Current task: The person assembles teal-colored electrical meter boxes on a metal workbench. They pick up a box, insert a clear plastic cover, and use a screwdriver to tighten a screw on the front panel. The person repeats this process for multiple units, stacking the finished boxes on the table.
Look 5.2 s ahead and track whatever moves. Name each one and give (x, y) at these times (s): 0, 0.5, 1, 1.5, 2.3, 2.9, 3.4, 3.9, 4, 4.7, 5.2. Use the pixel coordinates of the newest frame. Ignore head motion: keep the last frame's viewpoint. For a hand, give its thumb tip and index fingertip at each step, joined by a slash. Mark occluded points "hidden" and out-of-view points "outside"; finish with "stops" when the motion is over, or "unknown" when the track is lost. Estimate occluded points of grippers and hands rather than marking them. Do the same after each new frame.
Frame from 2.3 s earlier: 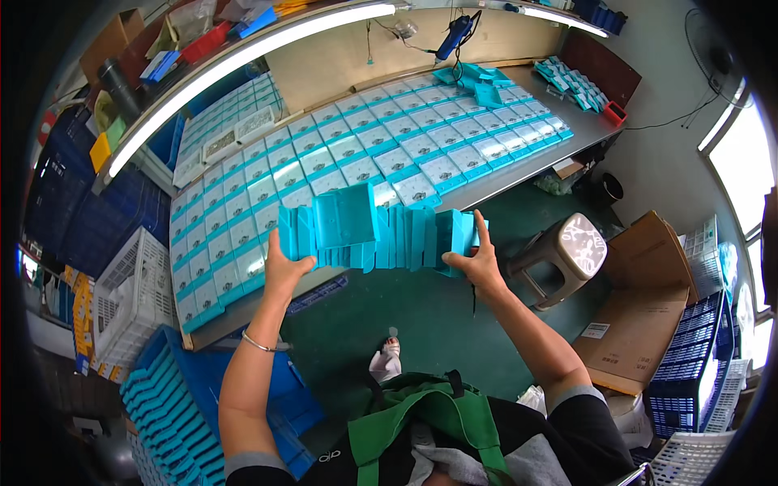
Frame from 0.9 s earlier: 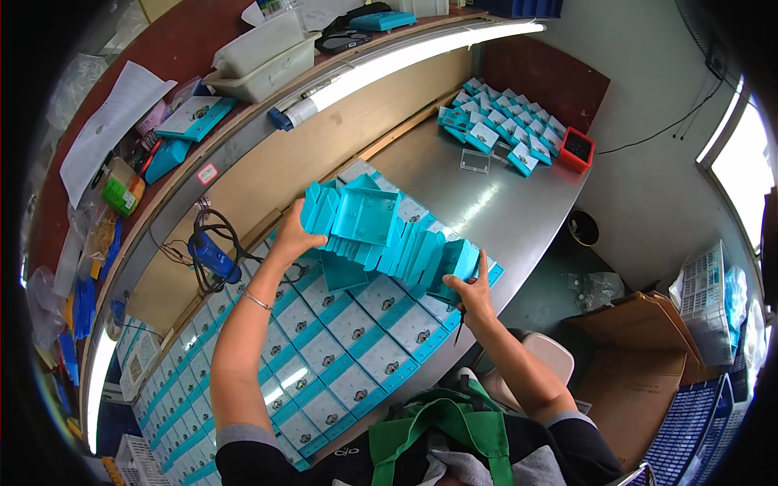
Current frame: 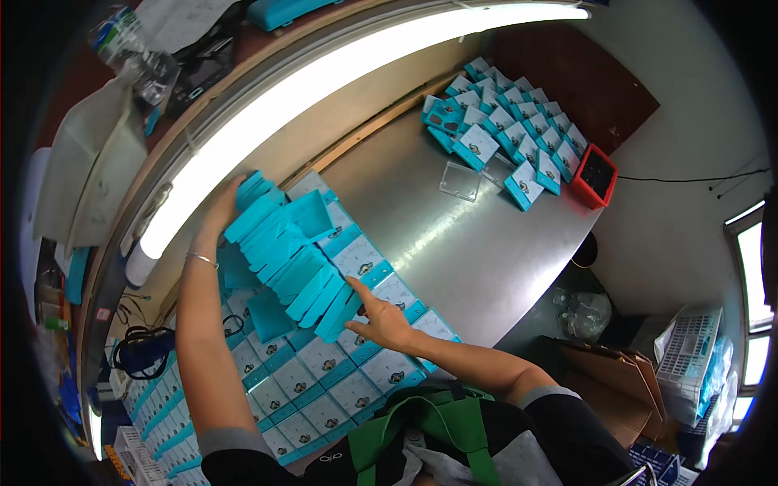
left hand: (242, 209)/(243, 176) (234, 235)/(229, 196) (274, 396)/(247, 375) outside outside outside outside outside outside outside outside
right hand: (351, 326)/(353, 278) (360, 329)/(356, 278) (389, 329)/(386, 294) (348, 477)/(333, 470) outside outside outside outside outside outside outside

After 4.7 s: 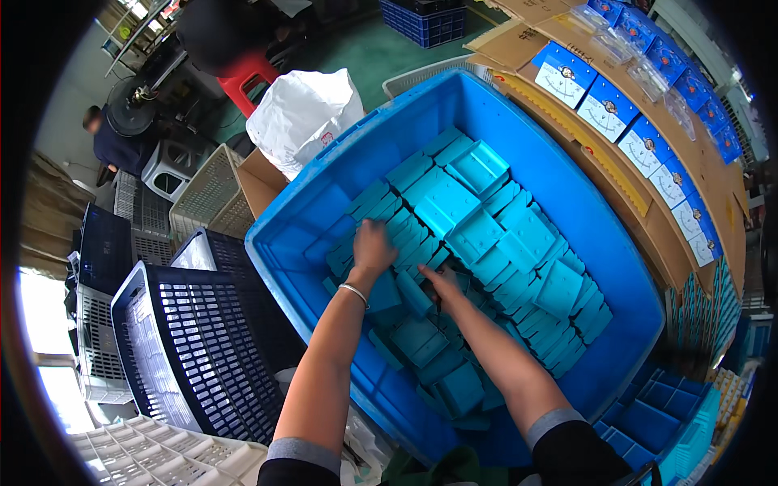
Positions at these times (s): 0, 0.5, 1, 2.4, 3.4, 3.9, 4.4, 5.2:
small screwdriver: (438, 310) hidden hidden outside outside outside outside hidden
right hand: (418, 267)/(427, 268) (415, 266)/(423, 266) (418, 267)/(424, 266) outside unknown

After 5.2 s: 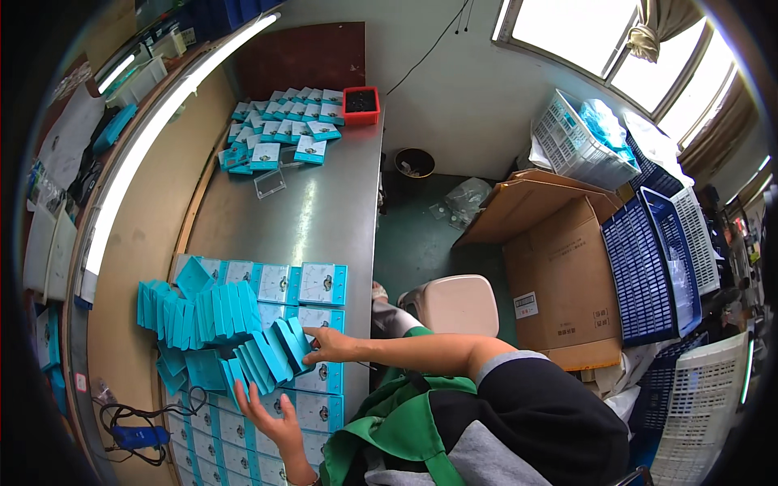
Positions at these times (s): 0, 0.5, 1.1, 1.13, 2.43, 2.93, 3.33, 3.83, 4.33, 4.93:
short stack of teal box shells: (267, 358) (276, 337) hidden hidden hidden hidden hidden hidden hidden hidden
clear plastic bag of green discs: (467, 200) (467, 200) (467, 200) (467, 200) (467, 200) (467, 200) (467, 200) (471, 201) (477, 193) (482, 181)
small screwdriver: hidden hidden hidden hidden hidden hidden hidden hidden (454, 212) (469, 208)
left hand: (280, 396)/(254, 383) (357, 313)/(344, 303) (416, 163)/(421, 160) (415, 159)/(422, 157) (426, 161)/(431, 163) (430, 194)/(433, 193) (429, 215)/(429, 203) (445, 214)/(443, 219) (451, 204)/(444, 207) (454, 196)/(452, 200)
right hand: (305, 364)/(300, 331) (337, 281)/(328, 273) (476, 192)/(482, 195) (479, 194)/(487, 198) (461, 186)/(463, 190) (444, 209)/(447, 213) (436, 227)/(449, 243) (456, 225)/(454, 230) (470, 212)/(463, 211) (483, 203)/(473, 205)

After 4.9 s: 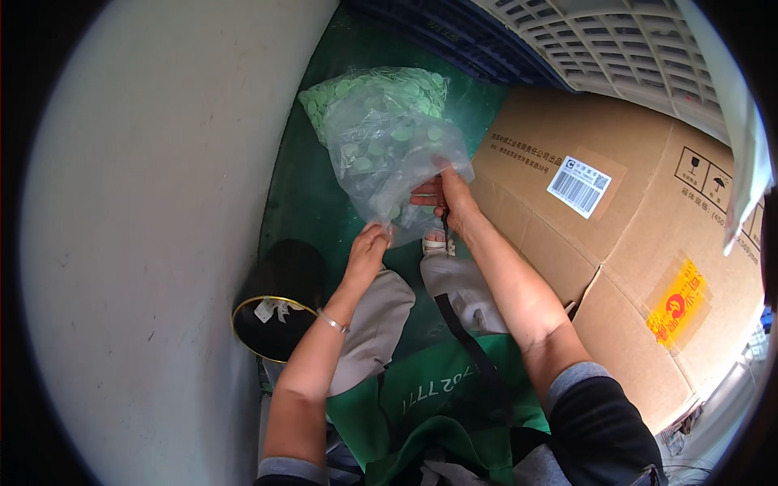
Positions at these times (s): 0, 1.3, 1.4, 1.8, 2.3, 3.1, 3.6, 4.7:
clear plastic bag of green discs: (383, 148) (399, 137) (408, 133) (429, 140) (430, 240) outside outside outside
clear plastic cover: hidden hidden (400, 239) (430, 194) hidden hidden hidden hidden
small screwdriver: (445, 228) hidden hidden (488, 207) (503, 247) (552, 399) (564, 477) hidden
left hand: (382, 237)/(387, 242) (296, 205)/(304, 202) (306, 196)/(309, 206) (326, 193)/(326, 212) (339, 297)/(338, 320) outside outside (387, 430)/(380, 423)
right hand: (435, 156)/(419, 178) (411, 214)/(411, 210) (406, 228)/(407, 223) (456, 194)/(459, 191) (478, 236)/(495, 210) (522, 456)/(520, 459) (549, 479)/(551, 478) (528, 485)/outside

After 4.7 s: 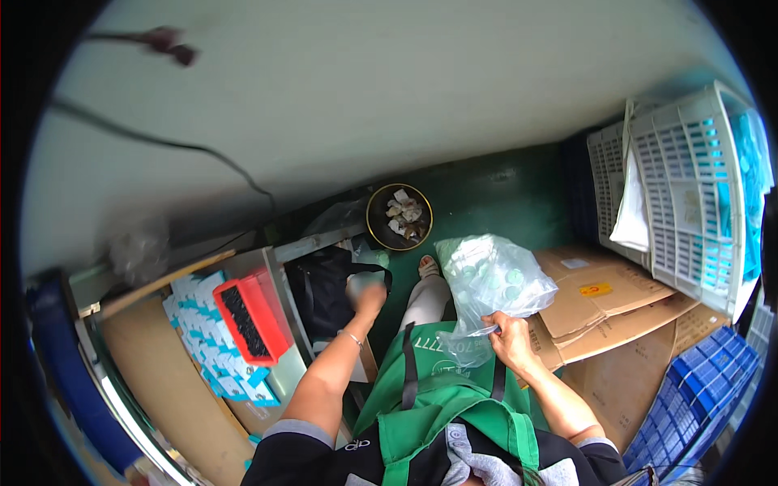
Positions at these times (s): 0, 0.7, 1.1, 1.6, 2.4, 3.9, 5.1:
clear plastic bag of green discs: (489, 289) (478, 288) (468, 285) (418, 247) (326, 202) (381, 198) hidden
black waste bin with gold rim: (399, 217) (399, 215) (463, 187) stops
left hand: (383, 292)/(381, 287) (395, 253)/(391, 248) (434, 233)/(424, 231) (416, 356)/(415, 345) (430, 364)/(428, 354) (410, 273)/(413, 271) (457, 244)/(455, 233)
right hand: (494, 330)/(486, 319) (493, 348)/(485, 336) (479, 341)/(470, 327) (418, 271)/(414, 263) (296, 217)/(293, 215) (431, 273)/(428, 259) (569, 318)/(574, 306)

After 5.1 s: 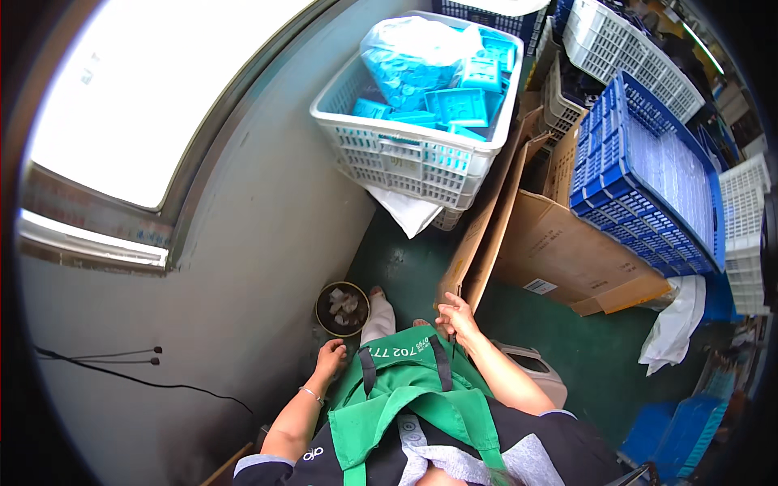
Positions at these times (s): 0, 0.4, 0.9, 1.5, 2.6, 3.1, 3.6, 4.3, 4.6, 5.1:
left hand: (344, 346)/(342, 341) (373, 276)/(376, 270) (411, 265)/(415, 261) (454, 355)/(474, 345) (574, 228)/(567, 228) (670, 206)/(677, 199) (675, 205)/(680, 190) (663, 191)/(671, 180) (665, 195)/(670, 182) (657, 178)/(664, 170)
right hand: (441, 308)/(448, 295) (434, 273)/(438, 257) (478, 324)/(496, 312) (468, 353)/(477, 341) (695, 252)/(699, 244) (660, 235)/(668, 238) (668, 227)/(682, 225) (660, 217)/(679, 214) (651, 211)/(676, 211) (652, 216)/(676, 214)

